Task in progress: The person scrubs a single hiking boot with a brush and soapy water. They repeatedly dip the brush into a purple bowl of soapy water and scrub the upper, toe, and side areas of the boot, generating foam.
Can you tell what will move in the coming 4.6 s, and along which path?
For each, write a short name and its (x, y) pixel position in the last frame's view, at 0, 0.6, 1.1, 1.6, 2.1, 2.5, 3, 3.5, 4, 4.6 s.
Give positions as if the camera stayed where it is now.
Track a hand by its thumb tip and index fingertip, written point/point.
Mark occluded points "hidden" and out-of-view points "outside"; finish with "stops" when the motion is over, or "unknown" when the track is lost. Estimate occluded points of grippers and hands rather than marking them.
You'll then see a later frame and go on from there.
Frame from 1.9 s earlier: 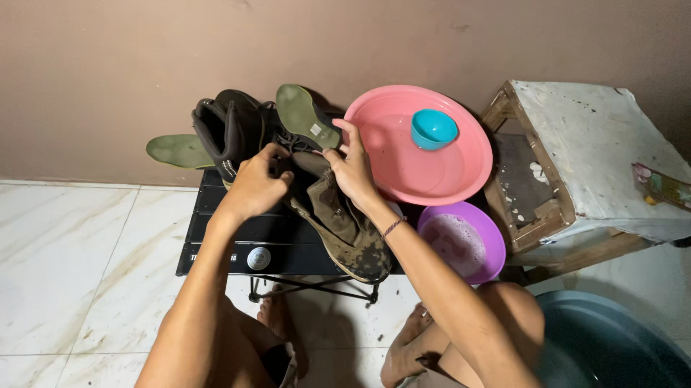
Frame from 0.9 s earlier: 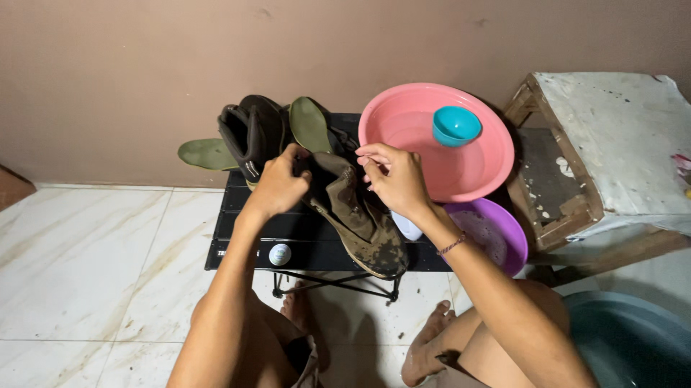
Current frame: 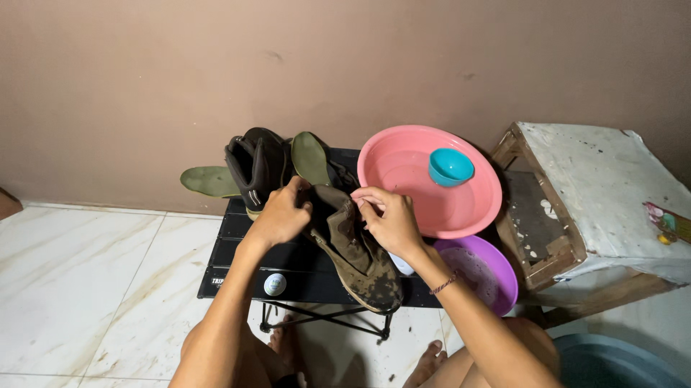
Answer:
muddy olive-brown hiking boot: (351, 248) (352, 246) (357, 257) (352, 252) (342, 236) (332, 237) (329, 225) (326, 232) (317, 247) (317, 243)
left hand: (312, 206)/(311, 189) (314, 204)/(312, 188) (352, 218)/(339, 212) (333, 214)/(335, 207) (327, 200)/(317, 166) (329, 216)/(299, 185) (328, 221)/(304, 181) (323, 228)/(313, 193) (314, 220)/(289, 222) (310, 215)/(283, 220)
right hand: (362, 201)/(352, 196) (362, 205)/(351, 199) (358, 220)/(339, 195) (344, 242)/(344, 191) (348, 232)/(352, 192) (353, 239)/(342, 209) (356, 220)/(359, 182) (361, 203)/(368, 183) (409, 229)/(412, 245) (397, 257)/(407, 251)

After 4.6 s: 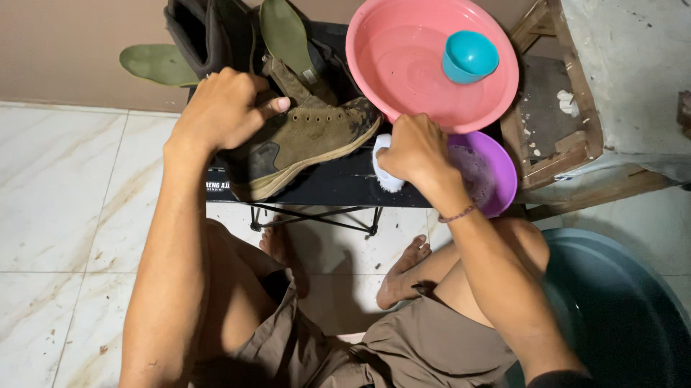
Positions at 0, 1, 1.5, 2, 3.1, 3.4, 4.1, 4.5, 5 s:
muddy olive-brown hiking boot: (297, 138) (298, 134) (297, 133) (300, 137) (302, 126) (292, 125) (287, 137) (297, 135) (297, 135)
white scrub brush: (388, 164) (465, 168) (468, 167) (493, 158) (278, 149) (299, 131) (314, 142) (279, 158) (299, 148)
left hand: (287, 103)/(253, 110) (281, 105)/(261, 115) (283, 104)/(260, 115) (285, 103)/(266, 111) (280, 102)/(268, 112) (282, 102)/(272, 113) (276, 107)/(271, 111) (282, 115)/(279, 107) (278, 118)/(286, 100)
right hand: (391, 153)/(401, 148) (467, 174)/(472, 173) (468, 173)/(474, 174) (463, 152)/(475, 157) (258, 147)/(279, 159) (284, 130)/(301, 151) (300, 142)/(317, 158) (264, 152)/(287, 175) (283, 143)/(298, 162)

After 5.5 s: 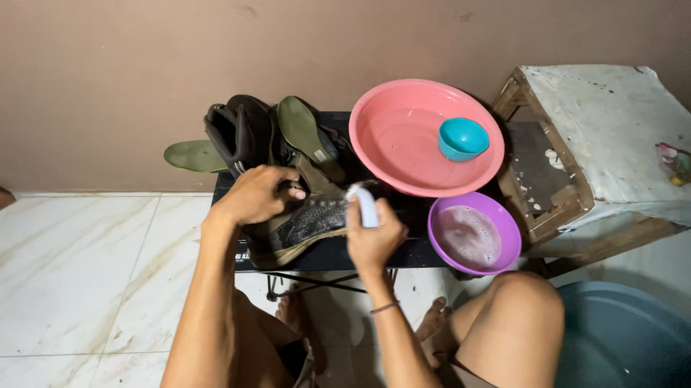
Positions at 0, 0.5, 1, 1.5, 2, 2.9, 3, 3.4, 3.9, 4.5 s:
muddy olive-brown hiking boot: (311, 218) (310, 209) (307, 204) (304, 206) (306, 204) (307, 205) (308, 203) (312, 207) stops
white scrub brush: (364, 207) (382, 207) (327, 221) (327, 223) (326, 225) (291, 227) (272, 240) (276, 236) (319, 213) (297, 220)
left hand: (300, 190)/(300, 192) (293, 186)/(288, 187) (295, 172)/(282, 181) (295, 172)/(284, 183) (293, 172)/(284, 182) (295, 176)/(288, 189) (293, 175)/(285, 186) (299, 177)/(272, 188) (300, 178)/(272, 189) (295, 181)/(285, 193)
right hand: (356, 199)/(364, 217) (381, 196)/(387, 215) (316, 214)/(330, 232) (317, 216)/(329, 236) (314, 219)/(329, 236) (277, 224)/(294, 241) (260, 237)/(278, 250) (262, 231)/(284, 249) (304, 209)/(311, 223) (283, 212)/(299, 234)

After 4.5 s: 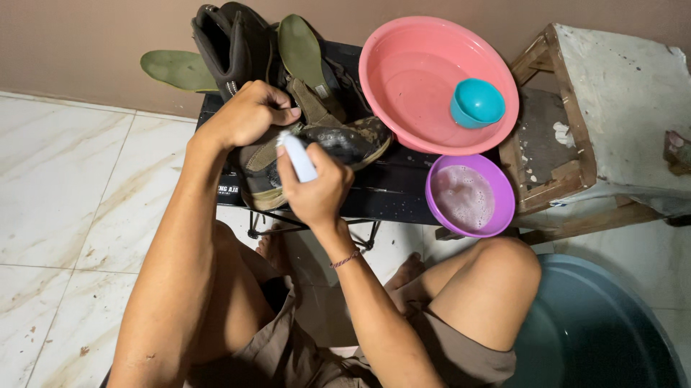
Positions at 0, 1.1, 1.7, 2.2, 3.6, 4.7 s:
white scrub brush: (297, 156) (333, 149) (332, 153) (350, 150) (360, 146) (350, 141)
left hand: (294, 114)/(283, 127) (293, 112)/(281, 125) (299, 108)/(288, 121) (298, 109)/(290, 113) (294, 108)/(282, 118) (277, 105)/(276, 123)
right hand: (282, 145)/(297, 171) (319, 138)/(332, 161) (318, 142)/(329, 165) (343, 138)/(352, 159) (348, 132)/(357, 149) (343, 126)/(350, 144)

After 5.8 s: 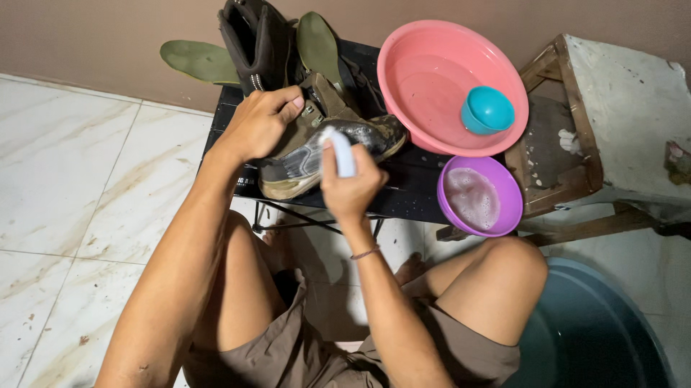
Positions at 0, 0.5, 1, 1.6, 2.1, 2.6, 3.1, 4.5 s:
white scrub brush: (339, 152) (366, 151) (363, 151) (334, 147) (361, 141) (393, 140) (413, 149) (315, 173)
right hand: (325, 144)/(333, 161) (360, 139)/(366, 158) (354, 140)/(360, 159) (321, 137)/(329, 155) (350, 131)/(355, 149) (388, 128)/(390, 144) (414, 135)/(415, 152) (305, 167)/(317, 179)

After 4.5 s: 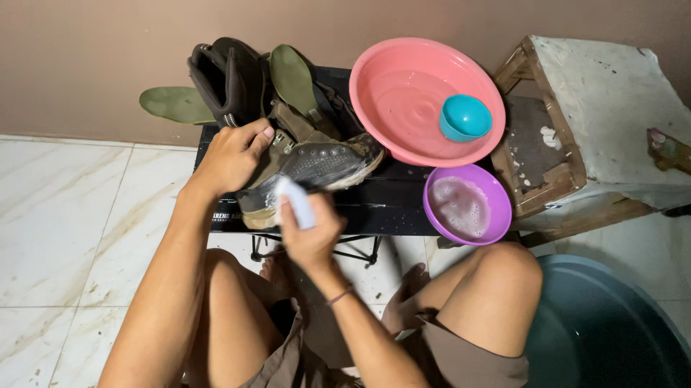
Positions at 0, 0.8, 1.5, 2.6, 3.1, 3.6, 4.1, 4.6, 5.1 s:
white scrub brush: (295, 203) (298, 206) (322, 169) (357, 153) (468, 184) (458, 212) (459, 189) (261, 176) (281, 180)
right hand: (284, 199)/(297, 209) (289, 199)/(298, 215) (309, 162)/(321, 173) (348, 140)/(356, 155) (464, 156)/(484, 188) (459, 192)/(461, 200) (485, 163)/(475, 177) (247, 171)/(260, 179) (271, 174)/(275, 177)

